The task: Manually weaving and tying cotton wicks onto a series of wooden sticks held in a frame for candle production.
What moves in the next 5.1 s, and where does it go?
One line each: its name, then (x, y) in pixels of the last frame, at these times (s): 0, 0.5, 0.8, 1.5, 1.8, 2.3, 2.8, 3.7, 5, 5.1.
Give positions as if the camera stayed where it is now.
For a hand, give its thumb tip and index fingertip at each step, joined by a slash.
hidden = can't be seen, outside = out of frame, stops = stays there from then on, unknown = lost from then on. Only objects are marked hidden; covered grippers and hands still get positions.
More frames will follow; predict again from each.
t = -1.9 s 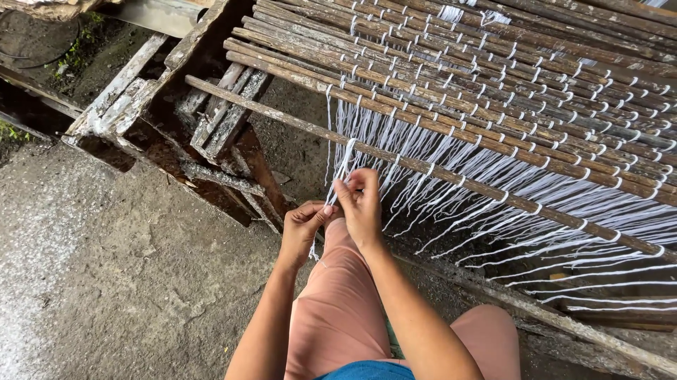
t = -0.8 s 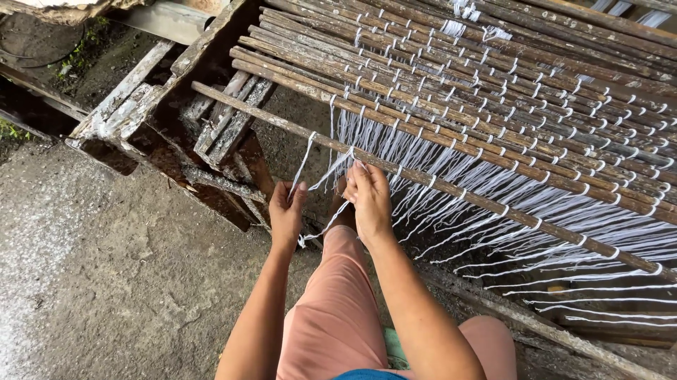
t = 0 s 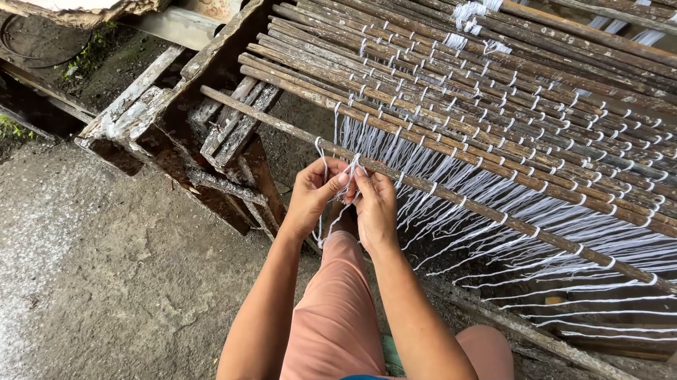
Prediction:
few white cotton wicks: (345, 179) (339, 180) (338, 180) (341, 184) (339, 187) (348, 194) (344, 205) (343, 206) (343, 213) (342, 214)
left hand: (352, 175)/(352, 170) (345, 157)/(345, 160) (335, 153)/(336, 158) (307, 145)/(317, 149) (299, 140)/(309, 145) (298, 148)/(288, 140) (329, 160)/(350, 150) stops
right hand: (357, 168)/(354, 169) (355, 170)/(347, 170) (363, 172)/(349, 171) (375, 183)/(362, 182) (371, 186)/(358, 185) (348, 198)/(336, 203) (325, 243)/(322, 250) (304, 252)/(299, 236) (298, 278)/(299, 261) (293, 283)/(301, 266)

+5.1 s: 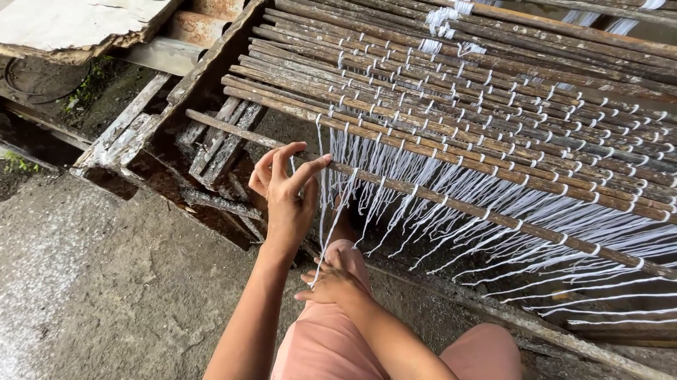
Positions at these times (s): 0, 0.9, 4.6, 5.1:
wooden stick with spaced wicks: (432, 195) (448, 199) (463, 165) (459, 167)
few white cotton wicks: (332, 224) (363, 215) (363, 215) hidden
left hand: (312, 176)/(329, 161) (339, 184)/(359, 163) (312, 132)/(329, 112) (366, 156)/(372, 125)
right hand: (293, 296)/(301, 278) (301, 319)/(298, 314) unknown

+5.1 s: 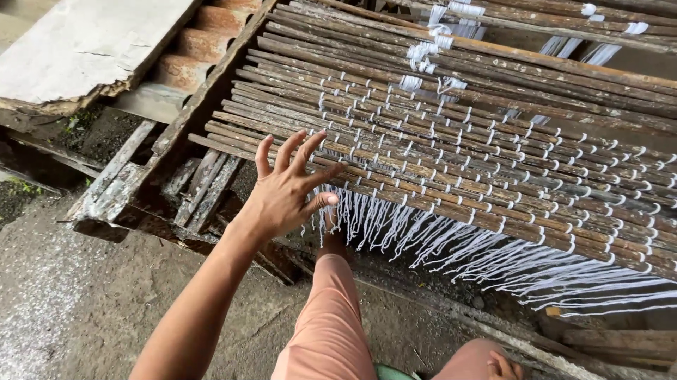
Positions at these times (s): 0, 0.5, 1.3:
wooden stick with spaced wicks: (432, 206) (444, 211) (434, 207)
right hand: (492, 357)/(488, 356) (450, 299)/(431, 281) (577, 240)/(543, 198)

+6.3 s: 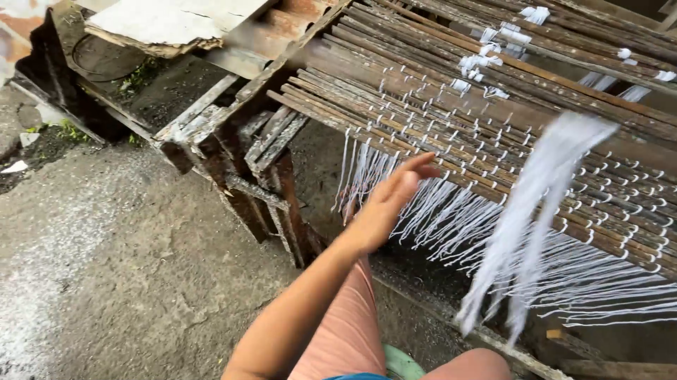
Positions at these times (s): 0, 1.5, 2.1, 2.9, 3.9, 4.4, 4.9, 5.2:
wooden stick with bunched wicks: hidden (499, 234) (497, 233) (519, 247) (509, 243) stops
bundle of white cotton wicks: hidden (435, 231) (467, 255) (441, 247) (427, 239) stops
left hand: (412, 177)/(432, 155) (429, 194)/(447, 204) (471, 223)/(471, 243) (450, 227)/(449, 232) (437, 230)/(435, 234) (433, 229)/(422, 240) stops

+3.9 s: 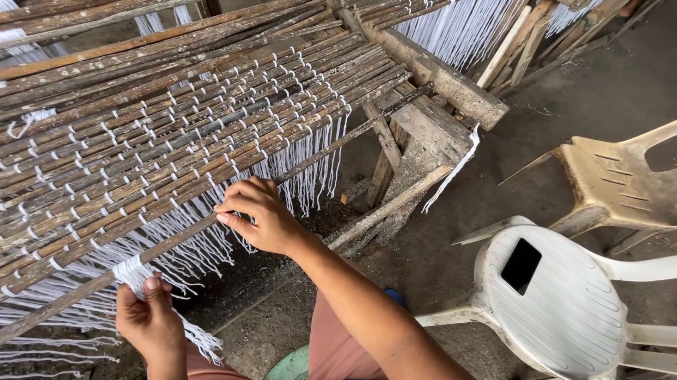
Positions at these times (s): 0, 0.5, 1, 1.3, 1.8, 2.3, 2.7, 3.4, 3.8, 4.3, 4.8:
left hand: (150, 280)/(156, 283) (149, 282)/(153, 301) (147, 281)/(152, 302) (148, 281)/(153, 305) (147, 281)/(154, 300) (148, 281)/(158, 290) (149, 282)/(158, 294) (148, 283)/(156, 286) stops

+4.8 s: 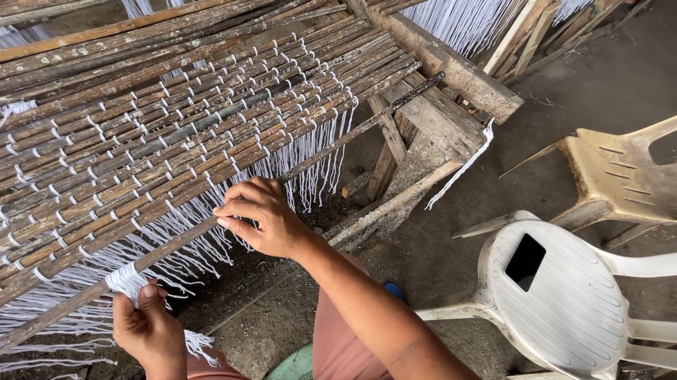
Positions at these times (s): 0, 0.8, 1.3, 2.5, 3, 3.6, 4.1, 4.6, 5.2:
wooden stick with bunched wicks: (208, 224) (208, 223) (209, 223) (152, 243) (169, 237) stops
bundle of white cotton wicks: (145, 298) (142, 295) (150, 297) (157, 258) (153, 272) (148, 288) (143, 287) (148, 293) (154, 296)
single white cotton wick: hidden hidden hidden hidden hidden (174, 245) (192, 241) (195, 243) (225, 256)
left hand: (145, 287)/(156, 294) (144, 287)/(152, 288) (146, 286)/(155, 289) (164, 258)/(180, 255) (162, 278)/(158, 270) (138, 282)/(149, 278) (140, 280)/(153, 280) (143, 278)/(154, 273) (148, 280)/(159, 274)
right hand: (222, 223)/(218, 215) (224, 224)/(219, 214) (224, 224)/(220, 215) (229, 208)/(228, 199) (201, 262)/(191, 262) (192, 246)/(186, 243) (161, 263)/(161, 256) (180, 245)/(177, 246) (217, 299)/(219, 313)

